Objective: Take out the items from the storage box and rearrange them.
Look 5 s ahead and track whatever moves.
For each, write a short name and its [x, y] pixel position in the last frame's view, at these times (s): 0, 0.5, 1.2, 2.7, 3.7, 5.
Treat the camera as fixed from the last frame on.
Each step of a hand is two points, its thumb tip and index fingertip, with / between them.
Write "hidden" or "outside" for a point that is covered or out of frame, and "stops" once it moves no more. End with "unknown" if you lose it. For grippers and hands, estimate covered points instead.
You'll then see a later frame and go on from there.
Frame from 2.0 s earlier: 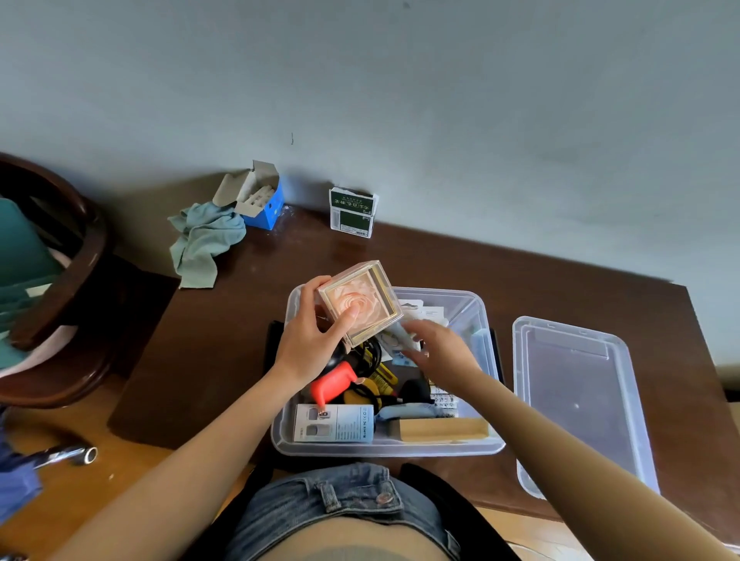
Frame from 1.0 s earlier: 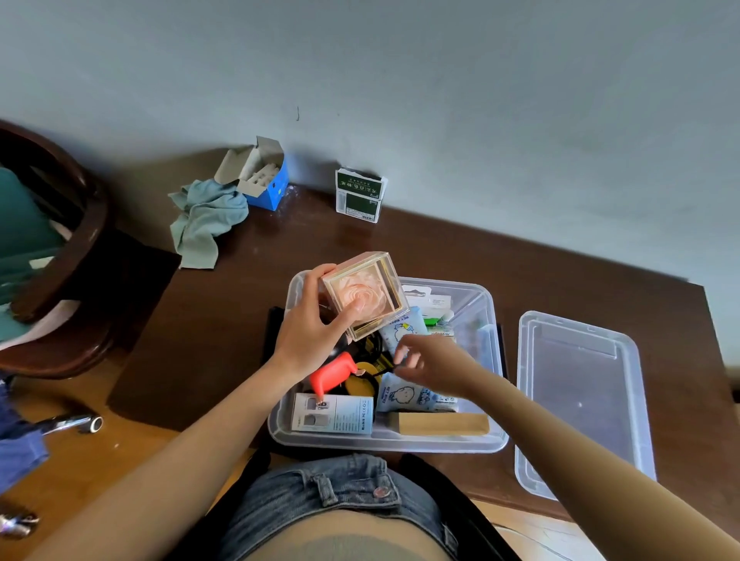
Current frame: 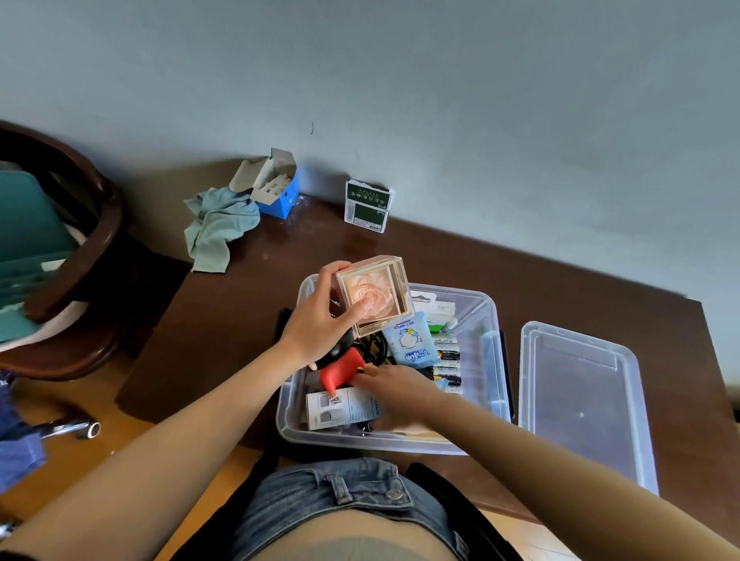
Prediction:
pink rose in clear cube box: [373, 296] [369, 296] [375, 314] stops
light blue Q88 carton: [343, 407] [431, 346] [415, 355] stops
left hand: [367, 298]/[350, 266] [365, 302]/[351, 266] [378, 339]/[363, 278] [374, 336]/[359, 277] [378, 335]/[360, 284] [377, 337]/[358, 284]
right hand: [364, 417]/[349, 379] [443, 360]/[446, 329] [395, 371]/[404, 372] [354, 419]/[359, 407] [457, 389]/[455, 382] [451, 393]/[449, 378]

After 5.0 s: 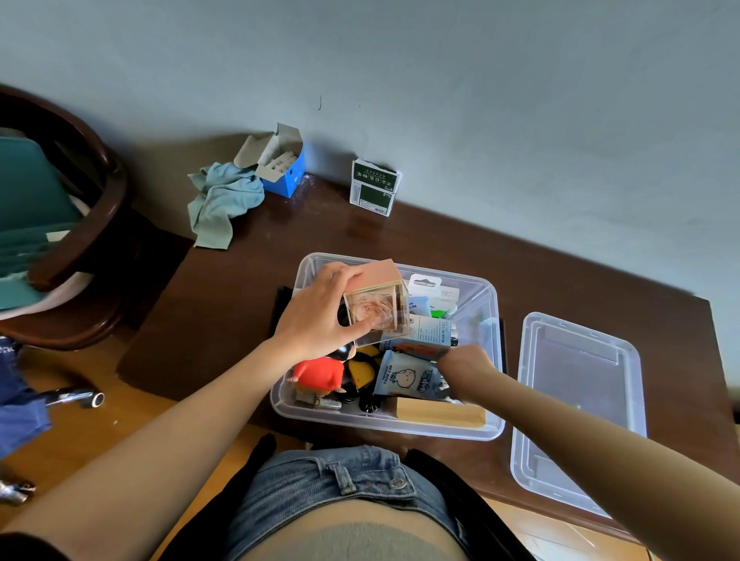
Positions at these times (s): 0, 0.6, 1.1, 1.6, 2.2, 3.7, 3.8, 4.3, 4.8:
blue wet wipes packet: [408, 377] [408, 377] [398, 378] [361, 395] stops
doll figurine with black hair and red outfit: [320, 370] [320, 370] [320, 370] [320, 370] [320, 370] [320, 350] [324, 350] [322, 354] [314, 322]
left hand: [377, 319]/[360, 265] [373, 321]/[360, 267] [376, 324]/[361, 269] [375, 325]/[360, 270] [375, 324]/[362, 270] [316, 349]/[339, 307] [321, 366]/[335, 313] [335, 371]/[338, 324] [335, 329]/[327, 285]
right hand: [449, 379]/[448, 364] [442, 382]/[444, 362] [422, 380]/[429, 376] [436, 361]/[427, 368] [440, 352]/[443, 354] [337, 383]/[354, 384] [334, 379]/[355, 377] [342, 381]/[322, 368] [347, 370]/[330, 347]

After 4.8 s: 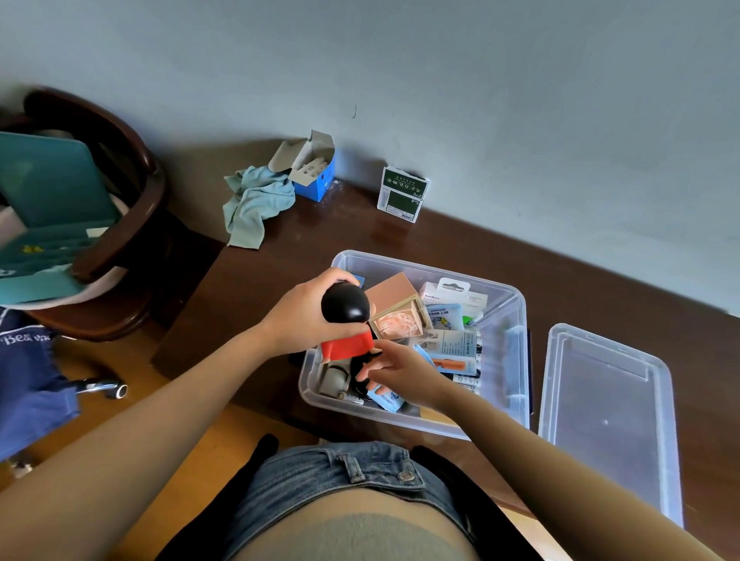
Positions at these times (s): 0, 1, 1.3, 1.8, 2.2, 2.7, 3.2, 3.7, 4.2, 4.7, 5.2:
pink rose in clear cube box: [395, 309] [395, 309] [395, 309] [395, 309] [395, 309] [395, 309] [395, 309] [395, 309] [395, 309] [413, 316] [416, 318]
doll figurine with black hair and red outfit: [346, 322] [357, 306] [354, 308] [363, 330] [372, 335] [387, 344] stops
long tan box: [435, 415] [435, 415] [435, 415] [435, 415] [435, 415] [476, 412] [472, 420] [468, 422] [464, 426] stops
left hand: [368, 329]/[361, 286] [359, 297]/[365, 269] [359, 307]/[365, 275] [383, 311]/[382, 288] [439, 341]/[448, 344] [442, 413]/[445, 390] [436, 419]/[444, 402] [433, 419]/[444, 403] [430, 418]/[443, 404] [426, 317]/[431, 271] [421, 342]/[417, 283]
right hand: [375, 371]/[358, 347] [353, 392]/[344, 390] [341, 391]/[335, 387] [446, 367]/[444, 359] [470, 387]/[464, 376] [484, 387]/[471, 389] [486, 405]/[479, 408] [491, 405]/[483, 406] [488, 404]/[485, 406] [453, 384]/[461, 340] [446, 366]/[461, 338]

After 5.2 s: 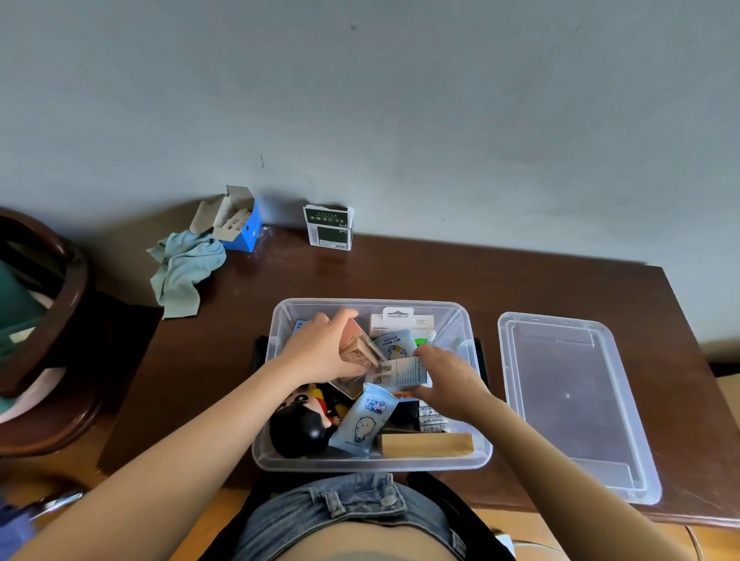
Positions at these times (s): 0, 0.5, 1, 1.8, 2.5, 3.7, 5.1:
pink rose in clear cube box: [357, 349] [339, 354] [363, 407] [355, 396] stops
light blue Q88 carton: [399, 375] [406, 353] [411, 354] [416, 338] [400, 333] [291, 269] [327, 303]
left hand: [370, 370]/[356, 312] [343, 331]/[339, 327] [378, 381]/[362, 375] [379, 351]/[373, 331] [394, 354]/[387, 327] [297, 292]/[274, 276] [322, 316]/[307, 288]
right hand: [401, 386]/[411, 354] [416, 335]/[423, 324] [419, 332]/[437, 315] [445, 319]/[447, 307] [436, 321]/[417, 319] [350, 316]/[342, 335] [388, 369]/[368, 340]

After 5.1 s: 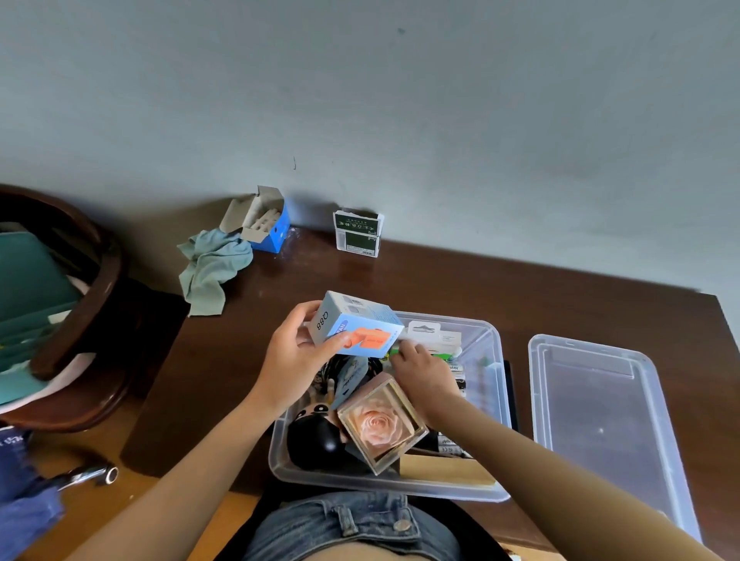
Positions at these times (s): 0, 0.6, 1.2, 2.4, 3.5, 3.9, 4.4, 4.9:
pink rose in clear cube box: [380, 422] [380, 422] [380, 422] [380, 422] [375, 434] [366, 397] [367, 366] [366, 364]
light blue Q88 carton: [356, 324] [365, 313] [404, 349] [429, 363] stops
small white device with loop strap: hidden [416, 382] hidden hidden [428, 416] [434, 411] [430, 414] [439, 408]
left hand: [350, 337]/[336, 305] [356, 324]/[345, 291] [404, 358]/[406, 316] [425, 371]/[402, 372] [403, 430]/[397, 389] [375, 379]/[363, 343] [370, 350]/[356, 311] [390, 379]/[403, 369]
right hand: [411, 388]/[393, 355] [402, 393]/[409, 363] [406, 392]/[391, 410] [405, 395]/[398, 391] [439, 402]/[430, 411] [445, 402]/[444, 404] [440, 406]/[437, 407] [454, 397]/[440, 398]

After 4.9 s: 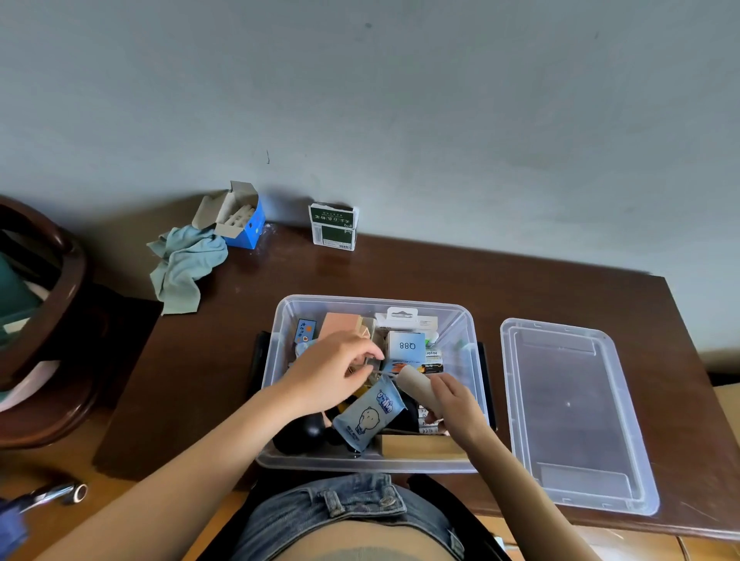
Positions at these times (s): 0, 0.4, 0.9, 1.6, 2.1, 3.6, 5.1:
pink rose in clear cube box: [343, 330] [343, 330] [343, 330] [343, 330] [343, 330] [345, 343] [374, 388]
left hand: [370, 362]/[382, 352] [410, 360]/[395, 367] [419, 382]/[421, 368] [392, 401]/[391, 393] [389, 402]/[391, 395] [371, 359]/[339, 319] [325, 355]/[308, 333]
right hand: [432, 377]/[419, 380] [426, 388]/[415, 377] [406, 385]/[403, 370] [422, 364]/[435, 385] [402, 380]/[416, 378] [432, 361]/[432, 334] [408, 355]/[383, 381]

